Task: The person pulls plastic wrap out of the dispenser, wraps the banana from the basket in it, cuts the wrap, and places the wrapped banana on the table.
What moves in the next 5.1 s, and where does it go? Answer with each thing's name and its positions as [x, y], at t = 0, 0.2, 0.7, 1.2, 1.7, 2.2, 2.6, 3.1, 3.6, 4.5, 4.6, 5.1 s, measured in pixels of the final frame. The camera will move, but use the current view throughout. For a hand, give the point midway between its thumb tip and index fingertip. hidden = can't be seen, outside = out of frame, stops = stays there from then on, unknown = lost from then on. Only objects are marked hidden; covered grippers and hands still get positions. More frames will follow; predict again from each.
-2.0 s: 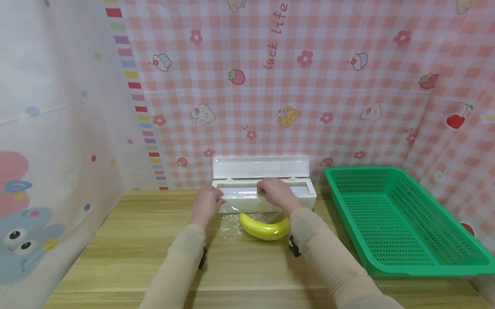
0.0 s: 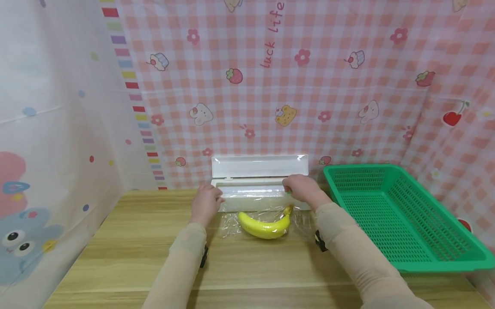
clear plastic wrap sheet: [263, 218] [263, 218] [263, 218] [263, 218] [263, 218] [263, 218] [263, 218] [263, 218] [263, 218] [265, 225] [265, 226] [264, 232]
left hand: [224, 196] [224, 196] [224, 196] [224, 196] [224, 196] [223, 196] [224, 196] [224, 193] [250, 209] [254, 220] [254, 220] [252, 226]
right hand: [289, 190] [292, 190] [302, 189] [304, 189] [305, 189] [308, 188] [307, 189] [305, 189] [282, 203] [274, 222] [274, 223] [272, 229]

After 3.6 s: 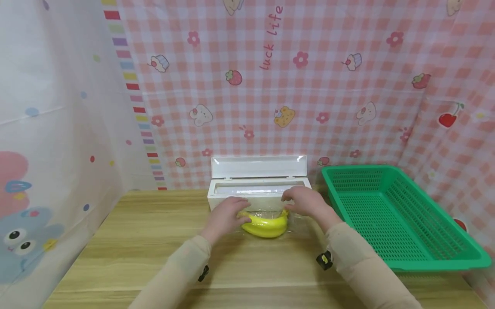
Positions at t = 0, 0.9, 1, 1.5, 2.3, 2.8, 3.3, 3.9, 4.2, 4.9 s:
clear plastic wrap sheet: [264, 219] [264, 224] [263, 225] [263, 231] stops
left hand: [249, 209] [253, 220] [253, 220] [251, 226] [239, 206] [231, 203] [232, 203] [232, 207] [232, 210] [233, 217]
right hand: [281, 203] [273, 222] [272, 223] [271, 229] [285, 203] [288, 205] [287, 206] [290, 209] [290, 209] [292, 212]

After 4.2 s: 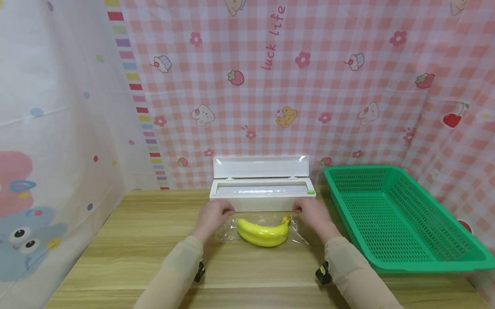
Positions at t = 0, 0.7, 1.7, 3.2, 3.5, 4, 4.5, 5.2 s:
yellow banana bunch: [263, 235] [263, 235] [263, 235] [261, 235] [260, 236] [261, 238] [263, 243] [270, 250]
clear plastic wrap sheet: [263, 227] [263, 229] [263, 231] [261, 231] [261, 232] [262, 233] [265, 235] [266, 256]
left hand: [233, 210] [235, 217] [234, 226] [246, 225] [246, 228] [246, 231] [251, 242] [252, 230]
right hand: [292, 209] [294, 212] [295, 217] [268, 230] [269, 233] [270, 234] [273, 239] [276, 242]

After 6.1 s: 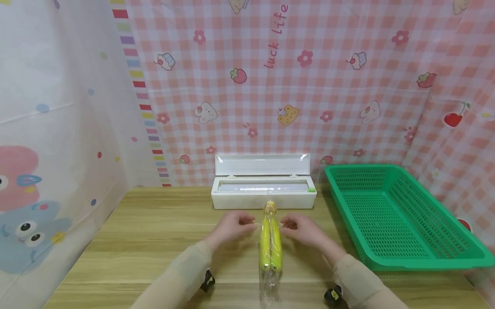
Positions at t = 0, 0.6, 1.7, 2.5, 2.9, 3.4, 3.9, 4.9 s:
clear plastic wrap sheet: [270, 251] [270, 250] [267, 244] [266, 242] stops
left hand: [254, 220] [263, 225] [262, 213] [263, 211] [262, 214] [263, 217] [262, 222] [269, 246]
right hand: [278, 224] [271, 226] [269, 213] [269, 212] [269, 215] [269, 220] [270, 223] [271, 225]

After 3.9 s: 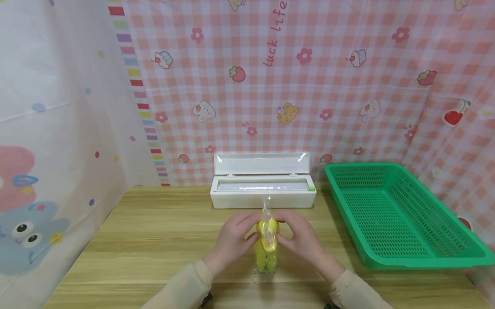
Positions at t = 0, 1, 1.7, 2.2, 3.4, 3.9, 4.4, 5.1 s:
clear plastic wrap sheet: [267, 243] [269, 240] [271, 241] [272, 230] [267, 244] [267, 245] [267, 245] [268, 254]
left hand: [262, 222] [268, 246] [274, 245] [276, 246] [267, 237] [265, 236] [263, 236] [272, 246]

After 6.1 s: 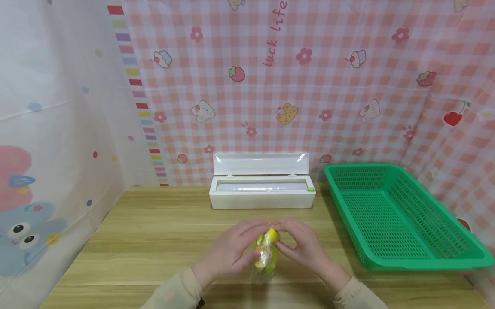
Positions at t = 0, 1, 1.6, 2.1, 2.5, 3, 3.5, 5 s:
yellow banana bunch: [267, 247] [266, 245] [266, 245] [265, 245] [266, 243] [267, 240] [265, 229] [257, 199]
clear plastic wrap sheet: [266, 250] [265, 248] [266, 248] [264, 245] [265, 243] [265, 241] [264, 233] [257, 207]
left hand: [263, 234] [261, 223] [258, 219] [252, 215] [270, 230] [265, 221] [257, 209] [237, 194]
right hand: [271, 232] [272, 231] [272, 230] [271, 228] [270, 224] [268, 220] [267, 211] [270, 212]

